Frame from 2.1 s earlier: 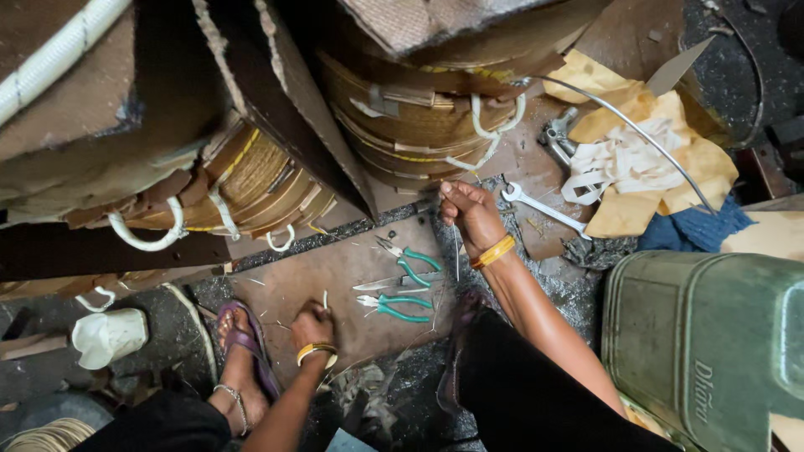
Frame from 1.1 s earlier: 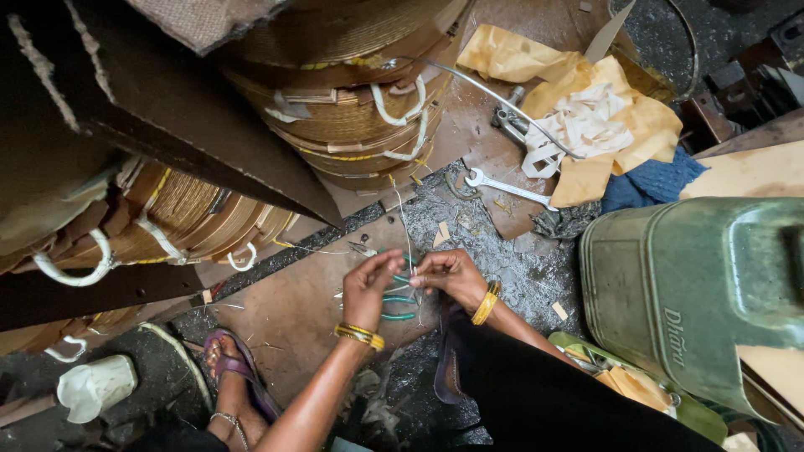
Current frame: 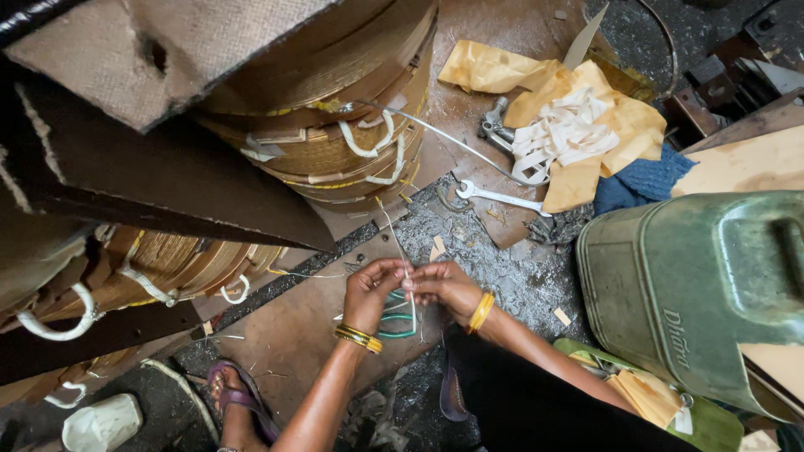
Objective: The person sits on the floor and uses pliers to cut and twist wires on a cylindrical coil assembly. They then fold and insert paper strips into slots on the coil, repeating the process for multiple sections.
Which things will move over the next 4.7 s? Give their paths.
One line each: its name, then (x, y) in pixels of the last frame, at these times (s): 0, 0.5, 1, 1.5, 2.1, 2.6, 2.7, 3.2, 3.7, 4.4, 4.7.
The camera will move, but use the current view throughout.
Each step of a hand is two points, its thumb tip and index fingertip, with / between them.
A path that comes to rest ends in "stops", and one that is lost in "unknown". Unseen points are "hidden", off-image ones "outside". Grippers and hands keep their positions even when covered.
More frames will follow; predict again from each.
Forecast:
white insulating sleeve: (412, 303) (402, 263) (398, 247) (394, 248) (389, 243) (384, 245) (386, 245) (384, 248) (389, 245) (386, 241) (386, 239)
left hand: (403, 272)/(406, 262) (393, 230)/(392, 229) (387, 223)/(399, 218) (384, 227)/(388, 226) (378, 222)/(383, 213) (378, 217)/(372, 215) (379, 222)/(376, 216) (379, 230)/(378, 229) (375, 220)/(382, 219) (380, 223)/(387, 223) (370, 222)/(383, 220)
right hand: (408, 286)/(402, 283) (397, 248)/(393, 242) (398, 233)/(389, 227) (395, 250)/(387, 240) (394, 252)/(388, 249) (394, 272)/(390, 276) (394, 270)/(398, 279) (393, 274)/(399, 284) (402, 273)/(411, 282) stops

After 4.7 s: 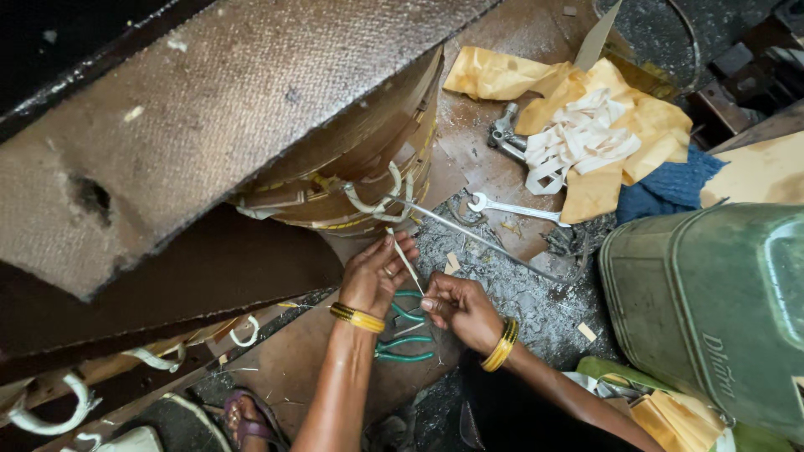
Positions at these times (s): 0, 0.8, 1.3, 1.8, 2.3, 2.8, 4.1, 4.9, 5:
white insulating sleeve: (403, 259) (401, 251) (398, 251) (394, 251) (390, 238) stops
white insulating sleeve: hidden hidden hidden hidden hidden (447, 258) (423, 255) (418, 237) (417, 234)
left hand: (386, 242)/(400, 239) (382, 236)/(396, 235) (388, 241)/(403, 237) (381, 239)/(400, 236) (410, 230)/(411, 215) (406, 234)/(408, 231) (409, 230)/(410, 226) (409, 224)/(413, 223) (406, 222)/(413, 219)
right hand: (422, 303)/(430, 310) (424, 304)/(434, 310) (419, 304)/(431, 311) (416, 326)/(404, 320) (412, 336)/(407, 331) (448, 267)/(445, 252) (424, 257)/(419, 242) (420, 247)/(419, 238) (420, 245)/(418, 237)

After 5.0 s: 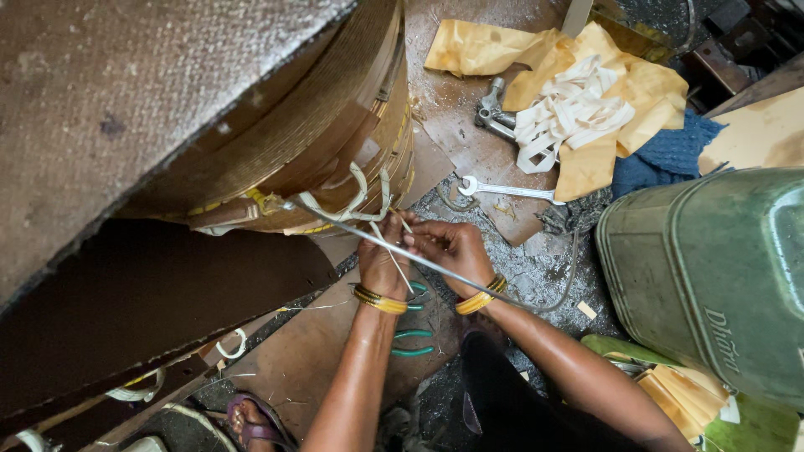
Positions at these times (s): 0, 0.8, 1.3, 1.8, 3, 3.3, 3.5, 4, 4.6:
white insulating sleeve: (407, 229) (402, 222) (403, 224) (403, 228) (401, 231) (396, 221) (393, 223) (390, 218) (386, 217)
left hand: (395, 216)/(403, 212) (397, 222)/(416, 223) (388, 214)/(404, 215) (388, 217)/(405, 215) (387, 211)/(402, 219) (390, 219)/(409, 220) (383, 217)/(395, 217) (377, 250)/(379, 239) (381, 244)/(386, 231)
right hand: (411, 240)/(409, 232) (415, 235)/(410, 237) (415, 241)/(411, 242) (412, 244)/(411, 251) (410, 243)/(404, 244) (413, 243)/(409, 243) (409, 249)/(412, 249) (404, 230)/(397, 232) (401, 233)/(395, 226)

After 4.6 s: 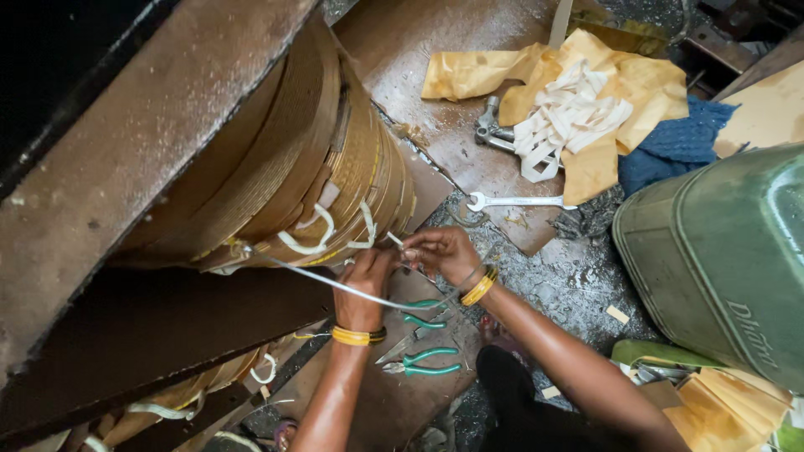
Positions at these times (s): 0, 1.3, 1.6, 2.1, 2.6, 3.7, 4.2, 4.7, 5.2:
left hand: (388, 265)/(392, 253) (398, 246)/(393, 244) (399, 242)/(392, 244) (371, 277)/(387, 247) (396, 249)/(394, 254) (387, 261)/(391, 251) stops
right hand: (410, 253)/(404, 248) (405, 256)/(403, 258) (406, 257)/(406, 256) (403, 259)/(400, 265) (404, 263)/(400, 267) (409, 262)/(410, 252) (410, 269)/(413, 264) (414, 258)/(413, 251) (401, 266)/(404, 265)

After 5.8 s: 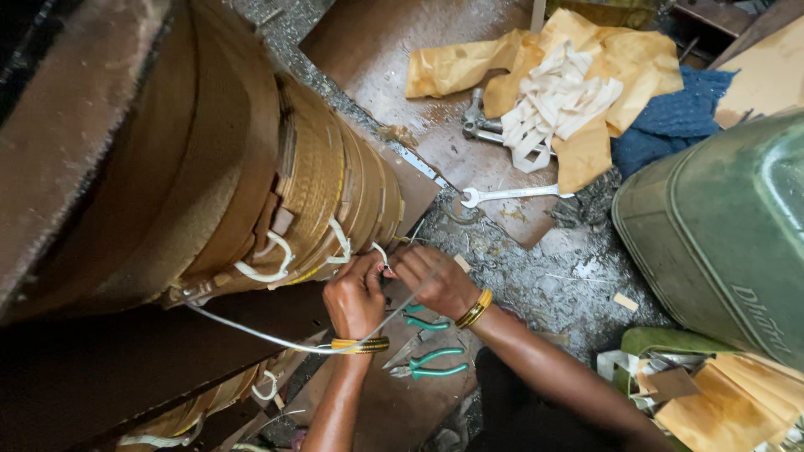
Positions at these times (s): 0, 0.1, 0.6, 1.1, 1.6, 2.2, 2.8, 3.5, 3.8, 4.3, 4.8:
green-handled needle-nose pliers: (416, 319) (416, 319) (416, 319) (416, 319) (416, 319) (416, 319) (418, 323) (456, 282) (443, 285) (434, 291) (436, 296)
right hand: (399, 279)/(399, 266) (399, 275)/(400, 266) (407, 275)/(399, 263) (396, 266)/(396, 278) (405, 274)/(400, 261) (406, 261)/(402, 261) (412, 286)/(404, 284) (450, 292)/(456, 270) (437, 290)/(434, 263) (431, 304)/(437, 284) (433, 311)/(447, 306)

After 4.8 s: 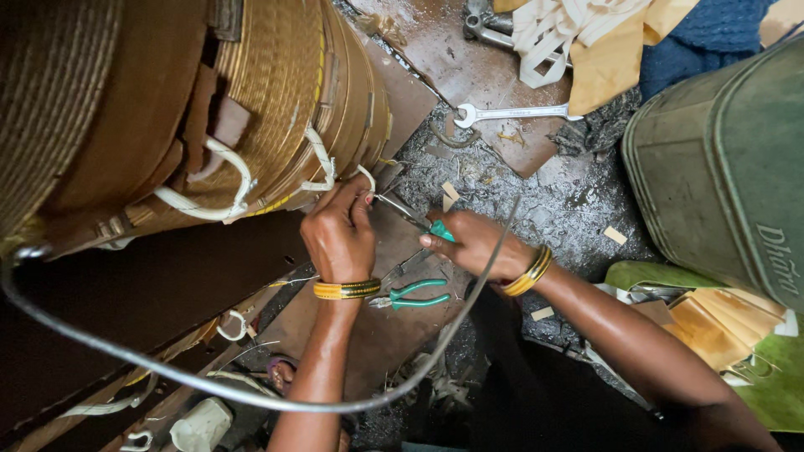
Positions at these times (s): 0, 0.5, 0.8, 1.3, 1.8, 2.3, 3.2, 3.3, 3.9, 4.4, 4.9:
green-handled needle-nose pliers: (428, 226) (439, 222) (430, 200) (421, 206) (421, 235) (431, 180) (411, 173) (409, 174) (396, 213) (410, 211) (386, 195)
right hand: (424, 242)/(438, 236) (436, 236)/(437, 223) (460, 210)/(446, 167) (432, 205)/(436, 195) (405, 248)/(418, 271) (440, 163)/(437, 149) (407, 161)/(419, 146) (395, 163)/(416, 145) (385, 219)/(400, 194) (402, 221)/(408, 179) (377, 204)/(386, 170)

